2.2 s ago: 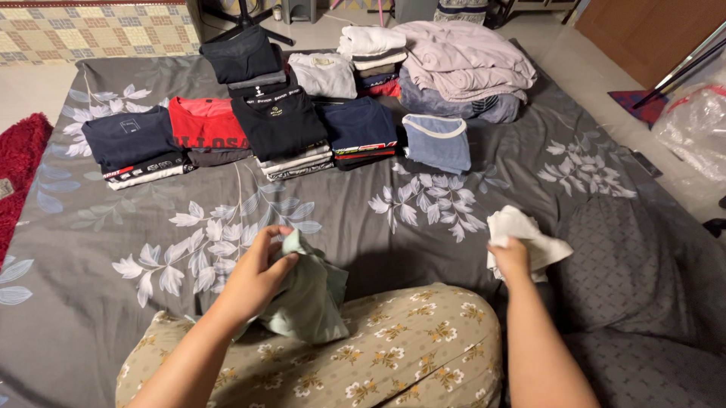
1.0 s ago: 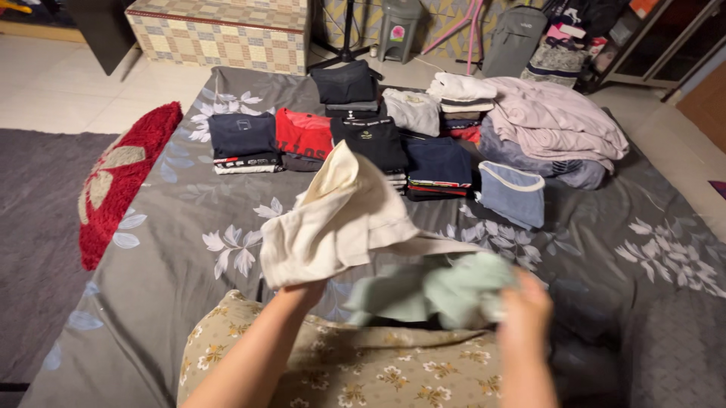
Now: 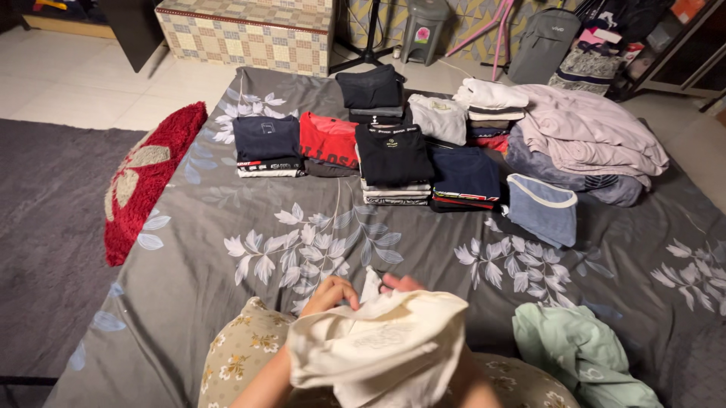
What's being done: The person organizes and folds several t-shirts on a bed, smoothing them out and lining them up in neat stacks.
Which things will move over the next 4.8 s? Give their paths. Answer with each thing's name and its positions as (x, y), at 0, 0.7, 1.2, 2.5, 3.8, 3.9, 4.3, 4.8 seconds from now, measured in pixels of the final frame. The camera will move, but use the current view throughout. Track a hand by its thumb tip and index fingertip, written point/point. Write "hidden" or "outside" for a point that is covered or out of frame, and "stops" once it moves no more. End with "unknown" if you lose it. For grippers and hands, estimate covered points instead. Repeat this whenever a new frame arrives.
cream white t-shirt: (380, 346) (402, 317) (396, 312) (450, 255) (373, 252) (372, 251) (369, 266) (382, 271)
stack of folded shirts topped by a black lettered-collar tee: (394, 162) (394, 162) (394, 162) hidden (383, 135) (383, 135) (389, 139) (389, 139)
left hand: (359, 327)/(359, 304) (342, 287)/(343, 294) (365, 335)/(383, 319) (296, 148)/(298, 167) (356, 268)/(351, 248) (356, 267)/(351, 248) (348, 253)/(336, 223) (344, 290)/(323, 259)
right hand: (417, 298)/(398, 285) (442, 286)/(428, 283) (417, 319)/(410, 303) (675, 158)/(678, 157) (386, 159)/(391, 163) (386, 160)/(394, 165) (388, 226)/(393, 213) (462, 299)/(469, 305)

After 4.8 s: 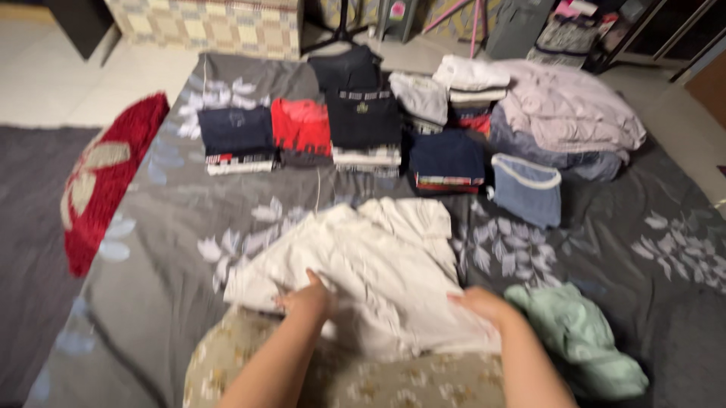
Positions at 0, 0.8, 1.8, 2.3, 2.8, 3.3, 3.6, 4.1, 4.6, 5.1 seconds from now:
cream white t-shirt: (369, 278) (368, 307) (365, 296) (359, 284) (362, 286) (355, 291) (358, 271) (358, 271) (358, 271) (369, 290)
left hand: (329, 303)/(306, 271) (338, 355)/(329, 349) (287, 256)/(269, 243) (274, 231)/(265, 226) (331, 264)/(308, 238) (332, 253)/(323, 240) (328, 241)/(312, 216) (366, 281)/(352, 248) (327, 338)/(317, 295) (359, 307)/(353, 295)
right hand: (452, 299)/(459, 303) (438, 332)/(454, 307) (431, 240)/(447, 221) (418, 221)/(422, 216) (398, 244)/(412, 223) (383, 252)/(377, 233) (386, 235)/(381, 210) (371, 269)/(376, 244) (394, 293)/(381, 278) (409, 299)/(404, 293)

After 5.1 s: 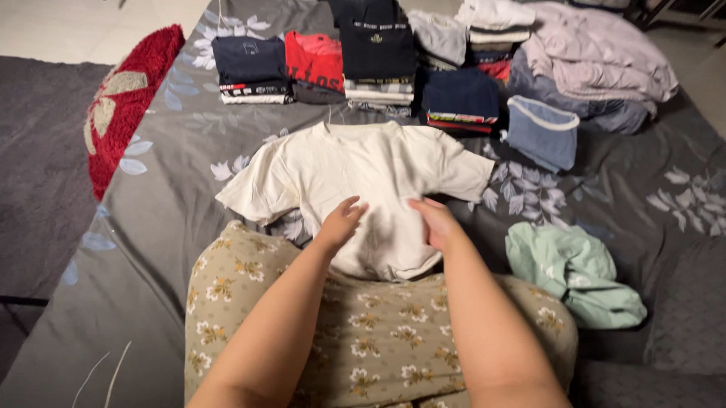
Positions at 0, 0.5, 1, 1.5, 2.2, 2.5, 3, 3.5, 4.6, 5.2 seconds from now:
cream white t-shirt: (372, 193) (339, 219) (341, 167) (332, 201) (408, 198) (392, 200) (388, 207) (396, 174) (377, 189) (376, 191)
left hand: (362, 206)/(357, 199) (336, 172)/(372, 172) (289, 151)/(319, 138) (302, 146)/(327, 136) (280, 141)/(298, 144) (288, 159)/(295, 176) (283, 138)/(295, 153) (297, 114)/(286, 100) (248, 206)/(233, 199) (309, 219)/(298, 182)
right hand: (410, 205)/(406, 202) (326, 298)/(320, 280) (392, 228)/(376, 215) (399, 196)/(403, 181) (489, 193)/(492, 185) (473, 201)/(487, 202) (465, 181)/(472, 186) (485, 155)/(492, 152) (487, 262)/(482, 255) (493, 235)/(486, 224)

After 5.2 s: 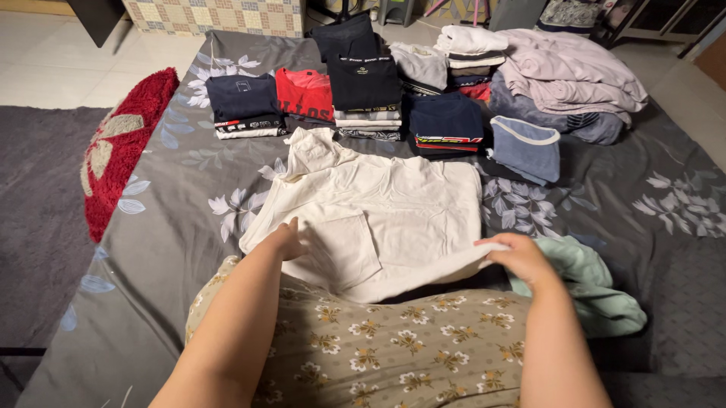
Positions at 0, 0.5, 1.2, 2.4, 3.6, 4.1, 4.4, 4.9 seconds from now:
cream white t-shirt: (372, 221) (372, 220) (381, 204) (385, 194) (376, 218) (383, 211) stops
left hand: (308, 252)/(296, 217) (310, 245)/(309, 238) (264, 213)/(250, 215) (246, 199)/(245, 203) (250, 252)/(249, 253) (282, 218)/(281, 207) (299, 205)/(296, 196) (290, 198)/(308, 216)
right hand: (490, 258)/(482, 247) (466, 244)/(464, 241) (478, 247)/(485, 251) (507, 235)/(511, 233) (495, 265)/(503, 261) (448, 248)/(457, 231) (375, 234)/(372, 223) (325, 185)/(329, 188)

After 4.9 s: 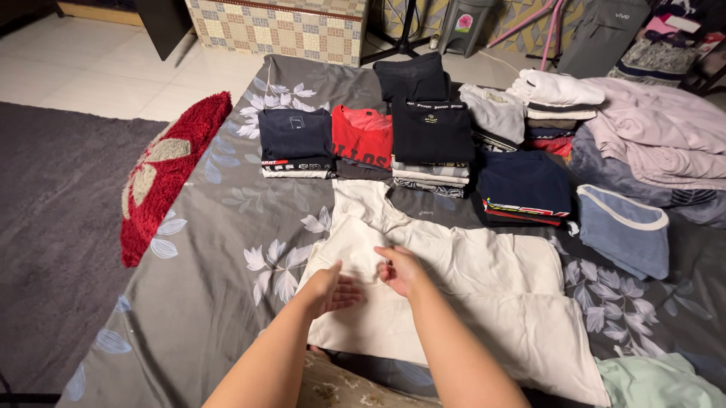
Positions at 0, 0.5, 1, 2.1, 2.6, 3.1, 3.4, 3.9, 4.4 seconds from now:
cream white t-shirt: (437, 289) (438, 286) (442, 287) (437, 292) (442, 292) (442, 292) (435, 286) (427, 295) (438, 309)
left hand: (336, 261)/(353, 282) (332, 269)/(323, 280) (315, 277)/(311, 268) (291, 307)/(271, 296) (385, 306)/(379, 277) (358, 233)/(339, 217) (350, 208)/(334, 198) (331, 199)/(341, 198) (307, 287)/(310, 280)
right hand: (377, 251)/(381, 252) (386, 330)/(375, 313) (436, 334)/(433, 296) (590, 372)/(605, 369) (488, 339)/(490, 305) (509, 267)/(520, 248) (517, 255)/(531, 238) (554, 268)/(552, 261) (587, 355)/(585, 339)

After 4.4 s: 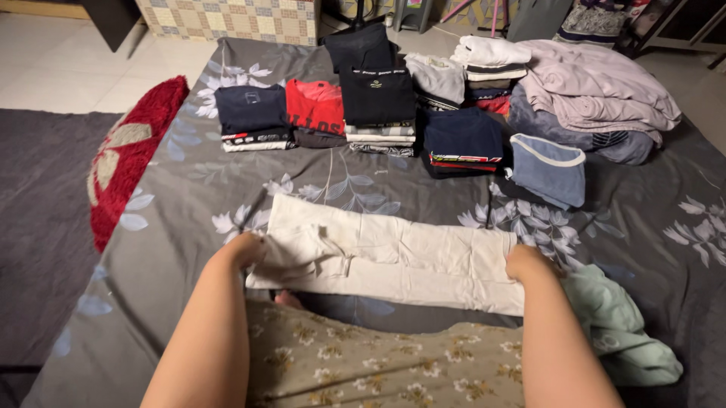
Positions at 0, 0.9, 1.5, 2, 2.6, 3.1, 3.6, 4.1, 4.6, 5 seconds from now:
cream white t-shirt: (391, 258) (389, 262) (389, 260) (387, 261) (398, 264) stops
left hand: (269, 253)/(271, 247) (293, 234)/(284, 230) (288, 228)/(281, 222) (288, 233)/(281, 229) (294, 239)/(301, 223) (284, 240)/(292, 225) (286, 248)/(300, 227) (271, 249)/(260, 221) (281, 253)/(260, 237) (284, 236)/(275, 232)
right hand: (513, 274)/(513, 263) (488, 254)/(510, 228) (509, 230)/(511, 234) (502, 227)/(518, 235) (507, 260)/(525, 248) (518, 256)/(525, 247) (331, 268)/(327, 264) (331, 278)/(328, 263) (332, 273)/(329, 258) (441, 229)/(445, 207)

